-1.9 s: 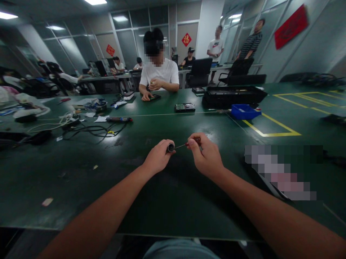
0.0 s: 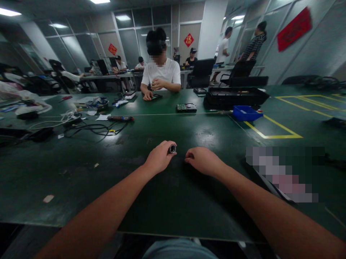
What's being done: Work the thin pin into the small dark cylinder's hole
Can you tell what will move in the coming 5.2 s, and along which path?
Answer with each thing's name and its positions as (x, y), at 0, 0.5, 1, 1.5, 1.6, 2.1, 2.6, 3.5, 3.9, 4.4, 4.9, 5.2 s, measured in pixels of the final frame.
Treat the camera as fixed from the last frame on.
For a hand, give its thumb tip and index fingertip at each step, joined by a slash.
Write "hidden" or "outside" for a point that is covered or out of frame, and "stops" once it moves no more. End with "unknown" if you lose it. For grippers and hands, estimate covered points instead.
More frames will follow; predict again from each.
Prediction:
thin metal pin tool with red handle: hidden hidden (187, 149) (188, 145) (188, 145) (188, 144) (187, 142) (187, 146) (185, 146) (183, 148) (189, 142) (191, 142)
left hand: (175, 153)/(177, 147) (178, 154)/(182, 149) (179, 155)/(184, 149) (178, 151)/(178, 146) (176, 150)/(176, 145) (174, 150)/(175, 144) (175, 150)/(175, 144) (177, 152)/(177, 145) stops
right hand: (187, 159)/(187, 162) (180, 151)/(177, 149) (180, 151)/(181, 148) (186, 145)/(181, 144) (183, 146)/(179, 143) (192, 136)/(189, 136) (191, 136)/(188, 138) (185, 143)/(188, 146) (187, 146)/(184, 138) (185, 146)/(182, 143) (195, 135)/(191, 138) (198, 132)/(196, 137)

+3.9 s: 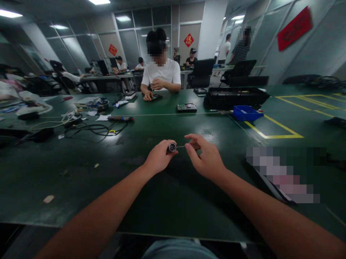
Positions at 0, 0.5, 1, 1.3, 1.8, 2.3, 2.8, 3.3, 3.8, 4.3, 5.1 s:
thin metal pin tool with red handle: (185, 146) (183, 148) (189, 142) (191, 142) (188, 144) (189, 147) (186, 145) (191, 141) (194, 137) hidden hidden
right hand: (187, 146)/(184, 138) (185, 146)/(182, 143) (195, 135)/(191, 138) (198, 132)/(196, 137) (188, 140)/(192, 143) (183, 147)/(193, 151) (187, 144)/(187, 143) (199, 131)/(195, 137) (201, 133)/(199, 133) (199, 149)/(199, 151) (185, 154)/(184, 155)

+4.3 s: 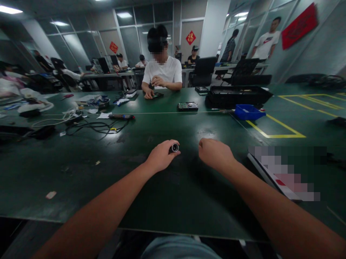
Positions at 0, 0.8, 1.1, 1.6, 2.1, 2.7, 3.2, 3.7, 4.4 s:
thin metal pin tool with red handle: hidden hidden (187, 150) (188, 148) (188, 144) (189, 139) (190, 139) (188, 143) (188, 144)
left hand: (179, 153)/(180, 146) (179, 153)/(180, 147) (180, 155)/(184, 150) (183, 156)/(186, 150) (178, 149)/(178, 144) stops
right hand: (200, 148)/(200, 150) (186, 153)/(185, 154) (180, 151)/(180, 152) (182, 150)/(182, 147) (183, 145)/(181, 145) (194, 136)/(192, 132) (196, 135)/(194, 131) (190, 139)/(196, 144) (189, 147)/(186, 145)

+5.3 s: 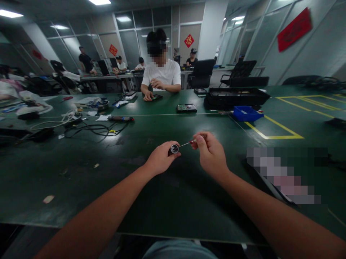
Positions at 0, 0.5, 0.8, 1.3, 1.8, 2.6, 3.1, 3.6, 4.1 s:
thin metal pin tool with red handle: (191, 142) (189, 147) (187, 147) (191, 143) (190, 142) (186, 148) stops
right hand: (198, 136)/(194, 138) (186, 146)/(190, 148) (190, 144)/(186, 144) (200, 132)/(194, 138) (197, 136)/(193, 138) (180, 150)/(187, 154) (181, 148)/(187, 151) stops

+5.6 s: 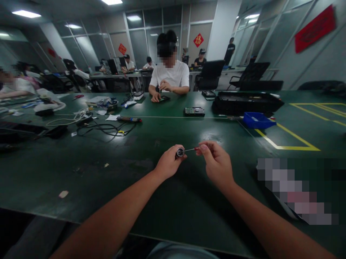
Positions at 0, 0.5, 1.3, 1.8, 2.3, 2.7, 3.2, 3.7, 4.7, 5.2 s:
right hand: (201, 145)/(199, 144) (208, 139)/(204, 144) (205, 143)/(202, 143) (196, 153)/(193, 152) (206, 141)/(201, 144) (204, 143)/(200, 144) (195, 149)/(200, 155) (197, 150)/(194, 146) (203, 143)/(199, 145) (192, 152)/(199, 158)

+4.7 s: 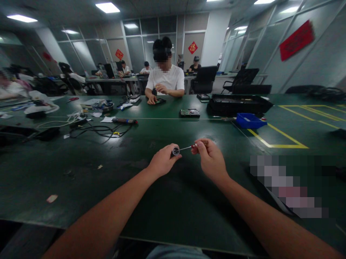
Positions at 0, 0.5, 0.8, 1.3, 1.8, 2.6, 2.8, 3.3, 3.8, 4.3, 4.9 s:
thin metal pin tool with red handle: (192, 147) (191, 151) (188, 150) (192, 146) (194, 146) (195, 149) (193, 149) (201, 148) (198, 149) (195, 152) (191, 155)
left hand: (180, 156)/(179, 152) (180, 156)/(179, 152) (180, 156)/(179, 153) (179, 154)/(179, 149) (180, 156)/(180, 152) (180, 160)/(182, 154) (181, 160)/(182, 154) (180, 161)/(182, 155) (175, 152)/(177, 147) (174, 151)/(177, 146) (181, 156)/(183, 151)
right hand: (198, 141)/(195, 143) (188, 151)/(195, 156) (189, 152)/(187, 150) (201, 138)/(197, 141) (201, 140)/(197, 143) (197, 144)/(195, 145) (196, 145)/(193, 146) (195, 145)/(193, 147) (193, 148)/(191, 149) (183, 159)/(181, 158) (183, 154)/(180, 152)

